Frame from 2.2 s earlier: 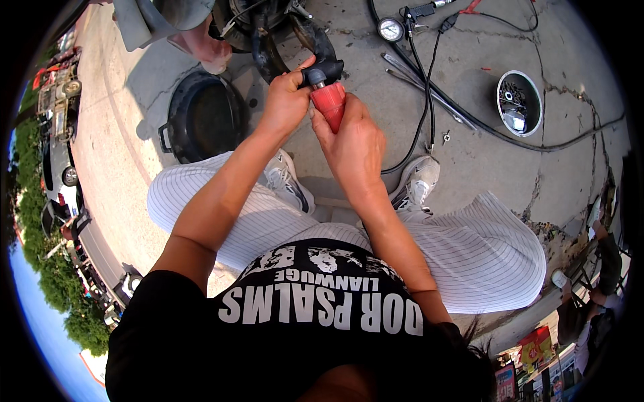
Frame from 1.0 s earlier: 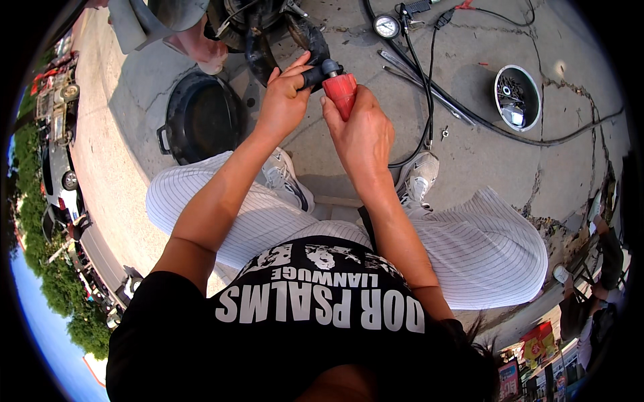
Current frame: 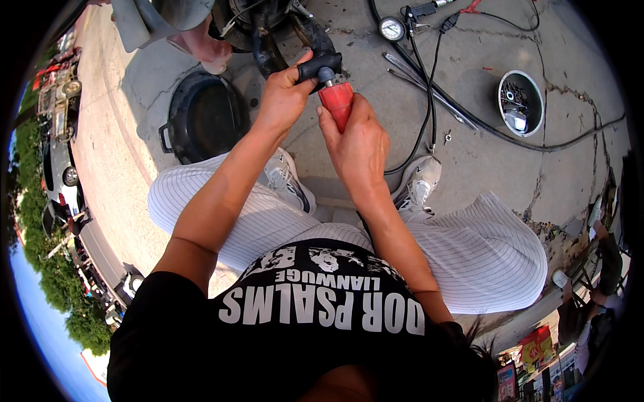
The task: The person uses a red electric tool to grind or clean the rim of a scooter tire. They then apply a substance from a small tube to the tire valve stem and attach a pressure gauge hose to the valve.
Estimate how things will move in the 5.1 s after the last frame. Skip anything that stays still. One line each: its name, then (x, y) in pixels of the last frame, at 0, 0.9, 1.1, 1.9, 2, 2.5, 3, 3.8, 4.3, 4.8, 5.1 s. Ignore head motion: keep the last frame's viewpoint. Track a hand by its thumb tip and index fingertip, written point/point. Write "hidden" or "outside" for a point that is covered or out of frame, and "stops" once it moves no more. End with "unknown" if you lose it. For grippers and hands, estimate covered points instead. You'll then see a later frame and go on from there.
red electric grinder: (336, 102) (334, 102) (335, 102) (338, 101) (337, 101) (341, 100) (345, 99) (348, 98) (345, 98) (347, 98) (351, 98)
black rubber inner tube: (319, 63) (318, 63) (319, 63) (319, 62) (319, 62) (319, 63) (319, 68) (323, 75) stops
left hand: (313, 79)/(322, 64) (312, 80)/(321, 63) (312, 81)/(322, 63) (312, 78)/(321, 66) (312, 79)/(322, 66) (311, 77)/(324, 66) (299, 82)/(303, 89) (299, 87)/(302, 92) (302, 89)/(305, 94) (299, 87)/(302, 93) (305, 90)/(307, 98)
right hand: (322, 113)/(353, 96) (322, 110)/(352, 98) (322, 110)/(352, 98) (322, 109)/(353, 98) (323, 110)/(354, 99) (326, 108)/(356, 98) (331, 106)/(359, 99) stops

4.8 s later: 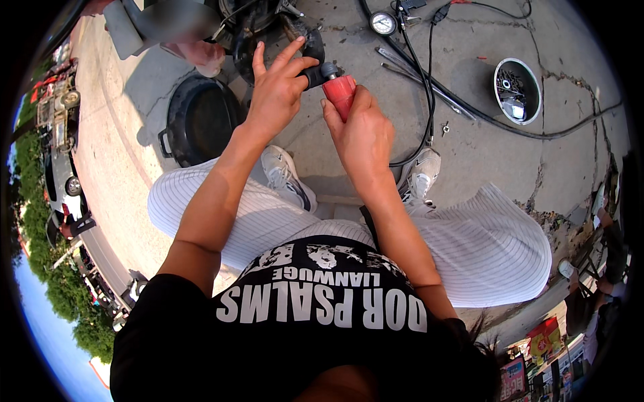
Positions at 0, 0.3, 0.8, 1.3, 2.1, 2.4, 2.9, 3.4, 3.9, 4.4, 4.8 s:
red electric grinder: (339, 93) (343, 94) (366, 89) (361, 103) (338, 115) (340, 114) (337, 113) (343, 107) (341, 107) (334, 110) (340, 106)
black rubber inner tube: (314, 72) (316, 74) (310, 65) (324, 71) (327, 68) (327, 67) (327, 68) stops
left hand: (291, 85)/(295, 92) (297, 89)/(300, 96) (299, 84)/(303, 73) (319, 99)/(328, 81) (321, 100)/(333, 85) (320, 100)/(330, 84) (321, 103)/(329, 89) (318, 106)/(328, 92) (319, 105)/(328, 92) (322, 106)/(328, 92) (314, 106)/(325, 93)
right hand: (327, 105)/(355, 96) (326, 105)/(355, 93) (354, 86)/(366, 92) (351, 103)/(357, 108) (333, 113)/(334, 127) (334, 111)/(335, 125) (333, 110)/(336, 124) (336, 103)/(339, 119) (334, 105)/(337, 121) stops

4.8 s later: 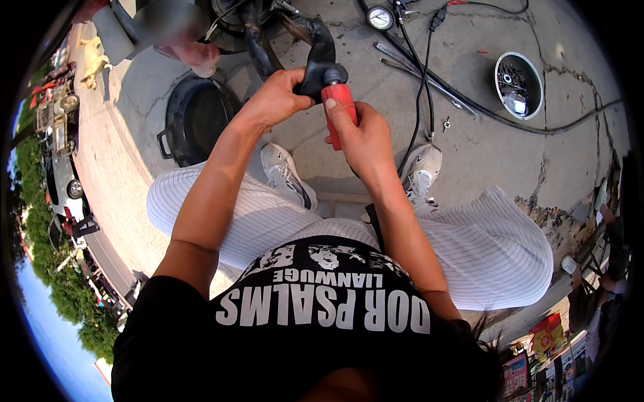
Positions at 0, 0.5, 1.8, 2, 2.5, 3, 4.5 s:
black rubber inner tube: (321, 68) (321, 69) (321, 67) (322, 66) (317, 76) (318, 77) (302, 95)
left hand: (312, 104)/(323, 90) (311, 104)/(323, 91) (313, 101)/(323, 88) (313, 102)/(324, 89) (308, 104)/(322, 92) (309, 104)/(320, 91) (290, 117)/(303, 103)
right hand: (328, 105)/(334, 122) (328, 105)/(335, 120) (327, 110)/(333, 123) (327, 107)/(333, 121) (334, 101)/(339, 119) (340, 100)/(346, 117) unknown

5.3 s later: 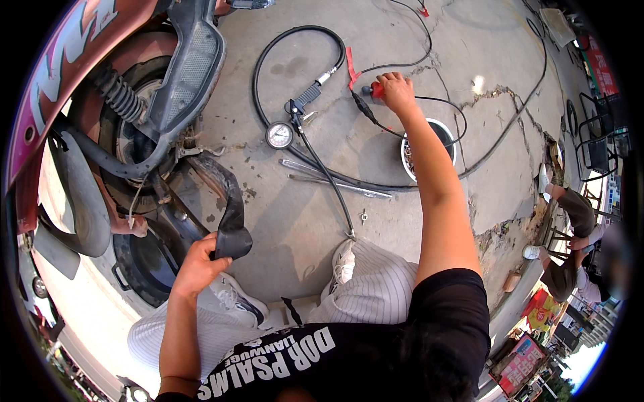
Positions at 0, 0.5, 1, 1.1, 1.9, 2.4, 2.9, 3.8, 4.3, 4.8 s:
black rubber inner tube: (232, 236) (221, 231) (218, 229) (222, 227) (221, 222) (229, 210) (235, 201) (231, 220) (221, 219) (211, 233)
small yellow tube: hidden hidden hidden hidden (404, 149) hidden hidden (411, 163) stops
left hand: (230, 262)/(235, 248) (223, 258)/(226, 235) (184, 223)/(209, 214) (188, 220)/(212, 213) (189, 217)/(211, 209) (199, 199)/(226, 192) (205, 177)/(240, 179) (212, 188)/(248, 200) (188, 183)/(234, 203) (183, 207)/(224, 219)
right hand: (383, 88)/(378, 79) (455, 158)/(462, 159) (430, 157)/(429, 152) (424, 151)/(427, 144) (396, 165)/(398, 156) (475, 176)/(432, 158) (322, 319)/(304, 287) (299, 286)/(288, 277) (301, 281)/(261, 268) (320, 253)/(298, 229)

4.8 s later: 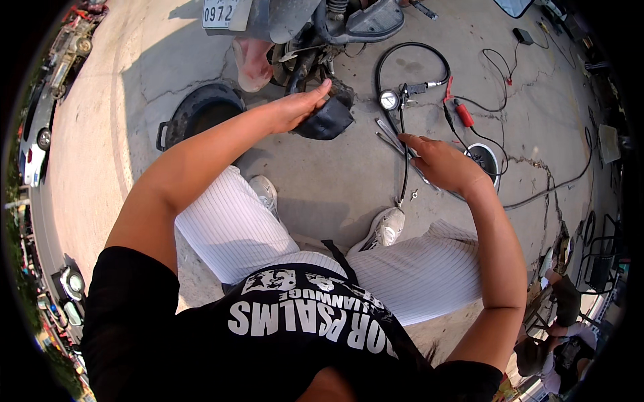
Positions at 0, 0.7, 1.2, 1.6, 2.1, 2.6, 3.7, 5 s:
black rubber inner tube: (325, 118) (328, 119) (331, 122) (349, 119) (365, 105) (372, 96) (353, 113) (348, 109)
pressure gauge inflator with black hose: (401, 97) (401, 97) (401, 97) (401, 97) (394, 100) (382, 107) (384, 113) (384, 113)
left hand: (328, 81)/(337, 118) (315, 131)/(331, 125) (318, 134)/(333, 127) (340, 133)/(351, 123) (362, 117)/(368, 106) (374, 104)/(377, 92) (352, 97)/(348, 95) (365, 182)/(370, 162)
right hand: (414, 162)/(404, 141) (412, 173)/(404, 152) (423, 160)/(418, 145) (462, 142)/(462, 132) (398, 170)/(404, 171) (346, 179)/(350, 183) (365, 160)/(354, 166) (439, 217)/(436, 216)

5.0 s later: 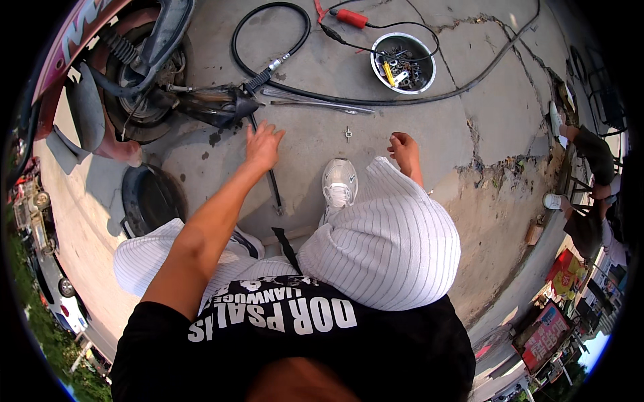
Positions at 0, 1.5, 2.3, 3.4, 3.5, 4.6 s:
left hand: (289, 154)/(284, 131) (140, 97)/(132, 77) (123, 116)/(122, 89) (174, 173)/(175, 138) (175, 173)/(175, 138) (169, 181)/(167, 147)
right hand: (392, 136)/(391, 135) (158, 328)/(137, 309) (109, 106)/(123, 69) (323, 13)/(328, 12) (327, 13)/(331, 13) (329, 15)/(331, 9)

